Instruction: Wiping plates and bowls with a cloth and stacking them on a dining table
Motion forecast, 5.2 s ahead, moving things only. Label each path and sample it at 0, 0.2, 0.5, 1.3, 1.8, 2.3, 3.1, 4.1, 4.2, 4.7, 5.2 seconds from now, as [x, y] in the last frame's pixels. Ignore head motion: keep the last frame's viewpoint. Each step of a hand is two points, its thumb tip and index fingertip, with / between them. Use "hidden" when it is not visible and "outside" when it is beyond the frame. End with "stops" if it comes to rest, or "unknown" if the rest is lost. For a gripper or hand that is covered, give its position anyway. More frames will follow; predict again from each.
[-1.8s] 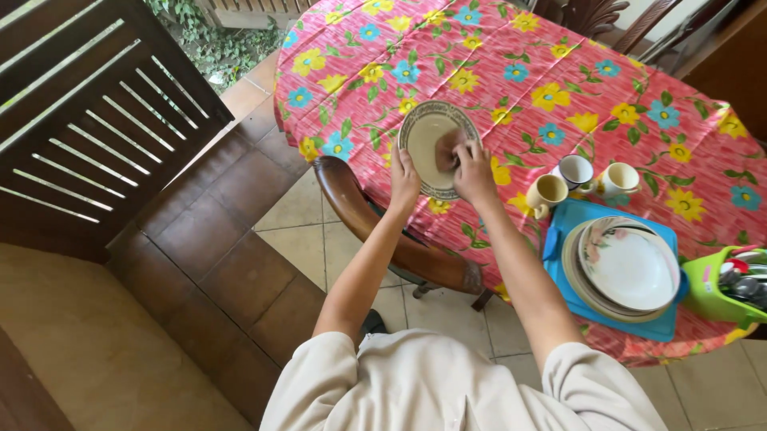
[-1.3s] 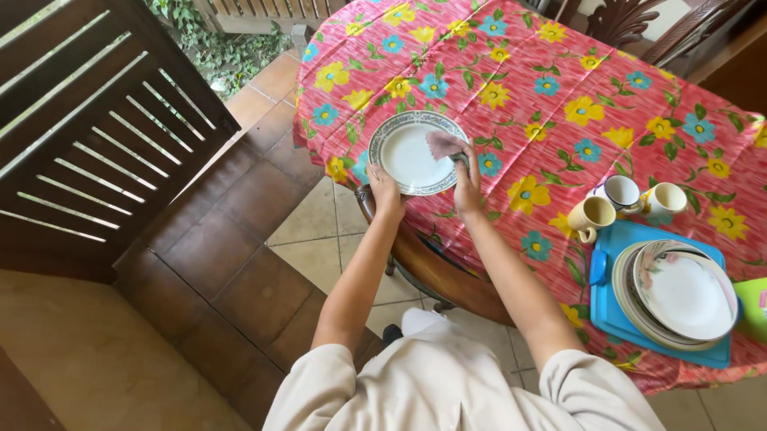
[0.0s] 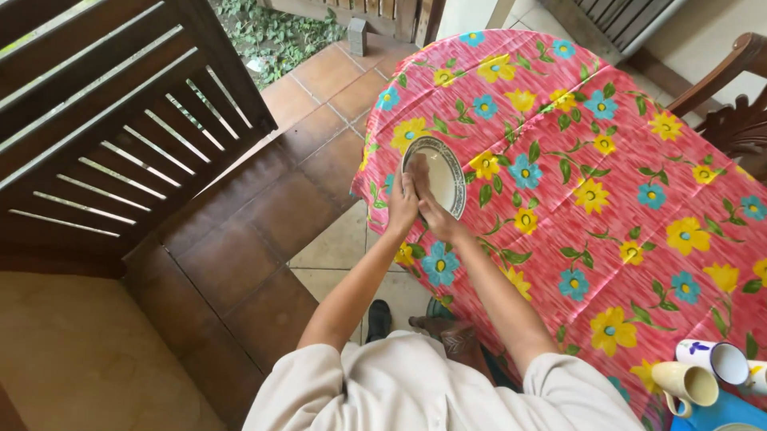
white bowl with gray patterned rim: [434, 180] [436, 167] [419, 141] [378, 35] [396, 23] [434, 26] [477, 40] outside outside [487, 35] [486, 35]
small pink and green cloth: [417, 174] [427, 131] [446, 101] [399, 63] [420, 41] [451, 74] [464, 76] outside outside [491, 33] [489, 29]
left hand: [406, 173]/[402, 156] [411, 152]/[413, 133] [408, 117]/[414, 101] [359, 25]/[368, 2] [372, 14]/outside outside [458, 30]/[470, 4] outside outside [503, 4]/[494, 35] [502, 8]/[494, 30]
right hand: [417, 195]/[409, 173] [404, 164]/[401, 140] [427, 127]/[437, 103] [390, 88]/[389, 73] [405, 62]/[411, 43] [466, 59]/[462, 57] [488, 48]/[512, 56] outside outside [472, 32]/[495, 30] [471, 23]/[494, 19]

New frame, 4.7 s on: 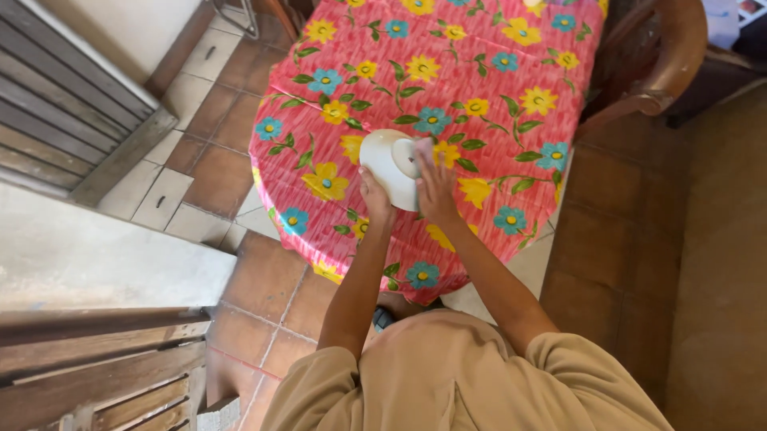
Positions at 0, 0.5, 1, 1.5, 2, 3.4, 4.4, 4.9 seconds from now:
white bowl with gray patterned rim: [395, 169] [415, 162] [404, 159] [395, 162] [386, 179] [314, 209] [368, 202] [375, 201]
small pink and green cloth: [423, 153] [427, 154] [433, 137] [425, 138] [425, 180] [339, 213] [410, 212] [412, 211]
left hand: [363, 161]/[379, 167] [383, 155]/[398, 159] [370, 155]/[384, 160] [355, 156]/[381, 163] [343, 182]/[339, 165] [273, 226]/[265, 217] [328, 205]/[329, 202] [349, 212]/[334, 198]
right hand: [420, 177]/[415, 152] [418, 179]/[409, 155] [428, 155]/[425, 131] [426, 141]/[422, 122] [417, 146]/[419, 154] [345, 227]/[323, 209] [399, 198]/[406, 181] [400, 204]/[412, 186]

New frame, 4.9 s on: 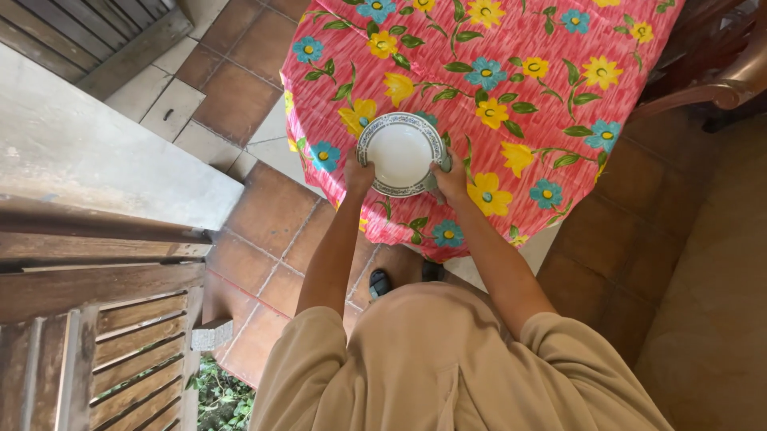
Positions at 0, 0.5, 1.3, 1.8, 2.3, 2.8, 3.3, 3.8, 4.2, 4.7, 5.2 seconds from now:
white bowl with gray patterned rim: [400, 154] [398, 152] [401, 173] stops
small pink and green cloth: [439, 171] [445, 170] [641, 127] [711, 86] [765, 14] outside outside outside outside outside outside
left hand: [372, 160]/[358, 143] [376, 155]/[359, 125] [615, 118]/[625, 102] [682, 77]/[697, 61] outside outside outside outside outside outside outside
right hand: [428, 162]/[444, 144] [433, 160]/[445, 142] [638, 136]/[645, 115] [711, 94]/[727, 68] [757, 13]/outside outside outside outside outside outside outside

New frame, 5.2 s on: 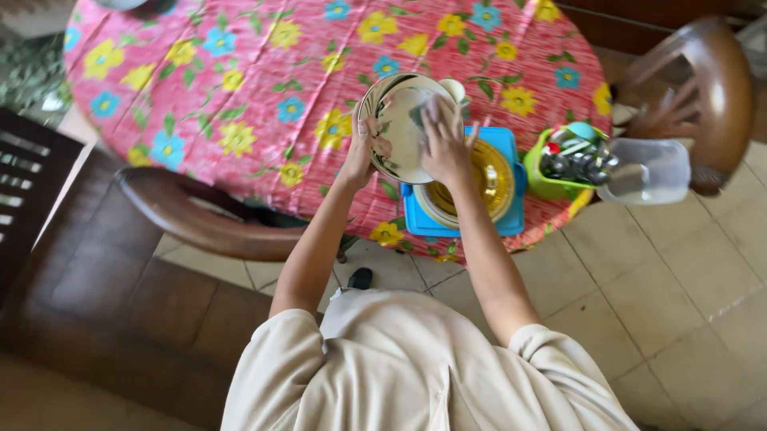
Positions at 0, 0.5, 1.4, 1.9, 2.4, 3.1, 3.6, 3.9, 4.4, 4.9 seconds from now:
small pink and green cloth: [429, 116] [319, 119] [264, 103] [266, 77] [330, 104] [444, 114] [522, 120] [562, 142] [595, 105] [622, 83]
white plate with pink flowers: [410, 128] [316, 130] [227, 106] [266, 97] [309, 102] [419, 126] [494, 135] [555, 121] [586, 105] [645, 79]
left hand: [361, 116]/[360, 98] [280, 125]/[274, 104] [191, 110]/[187, 94] [231, 98]/[224, 71] [273, 123]/[253, 110] [365, 146]/[363, 138] [459, 141]/[442, 127] [518, 137]/[497, 122] [539, 137]/[509, 125] [606, 91]/[578, 76]
right hand: [423, 142]/[422, 109] [314, 141]/[307, 114] [254, 123]/[255, 99] [253, 107]/[251, 71] [333, 122]/[317, 107] [478, 120]/[460, 112] [510, 149]/[507, 127] [567, 158]/[543, 151] [588, 137]/[576, 107] [623, 112]/[608, 89]

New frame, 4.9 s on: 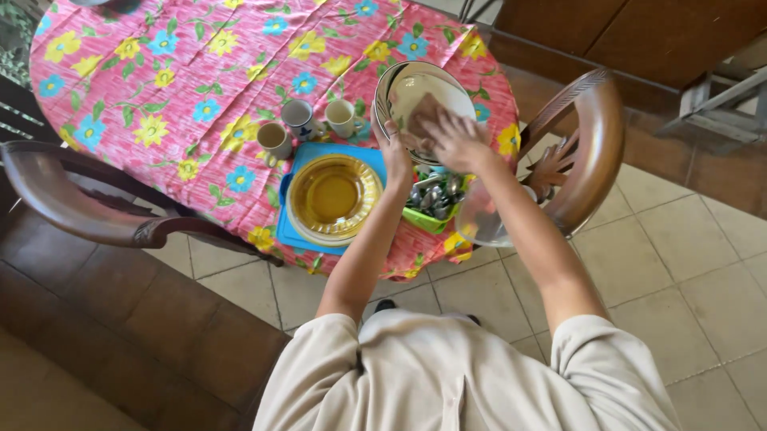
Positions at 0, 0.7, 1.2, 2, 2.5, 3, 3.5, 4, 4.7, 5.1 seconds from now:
small pink and green cloth: [425, 116] [549, 116] [583, 84] outside outside outside outside outside outside outside
white plate with pink flowers: [424, 113] [531, 95] [534, 73] outside outside outside outside outside outside outside
left hand: [385, 119]/[371, 102] [507, 98]/[482, 91] [510, 77]/[491, 78] outside outside outside outside outside outside outside
right hand: [420, 143]/[421, 121] [563, 123]/[532, 119] [597, 81]/[563, 89] outside outside outside outside outside outside outside

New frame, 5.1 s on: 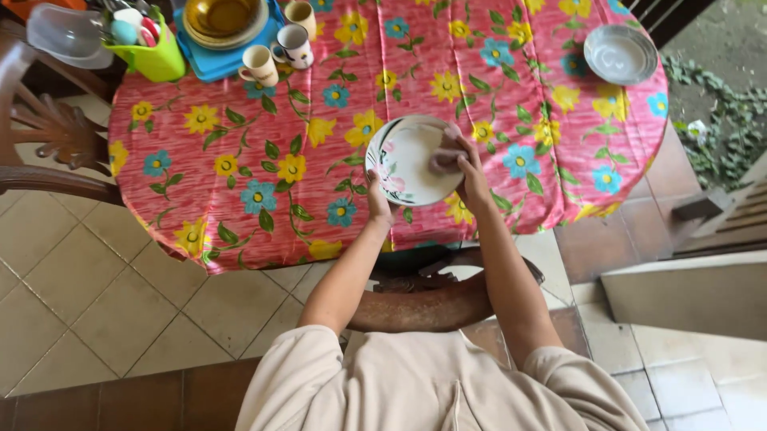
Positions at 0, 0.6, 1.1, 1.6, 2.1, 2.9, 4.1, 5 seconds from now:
small pink and green cloth: [446, 157] [469, 155] [440, 138] [410, 173] [410, 168] [414, 167] [389, 170] [363, 177]
white plate with pink flowers: [416, 159] [439, 175] [442, 194] [414, 151] [408, 144] [410, 137] [396, 139] [361, 153]
left hand: [369, 168]/[366, 161] [389, 159]/[391, 150] [424, 169]/[424, 157] [382, 145]/[371, 126] [382, 150]/[366, 132] [398, 157]/[376, 135] [380, 149]/[354, 129] [332, 160]/[314, 146]
right hand: [461, 156]/[463, 134] [481, 164]/[478, 143] [447, 163]/[438, 140] [413, 193]/[401, 179] [416, 184]/[403, 172] [413, 181]/[408, 169] [400, 183]/[385, 174] [366, 182]/[368, 178]

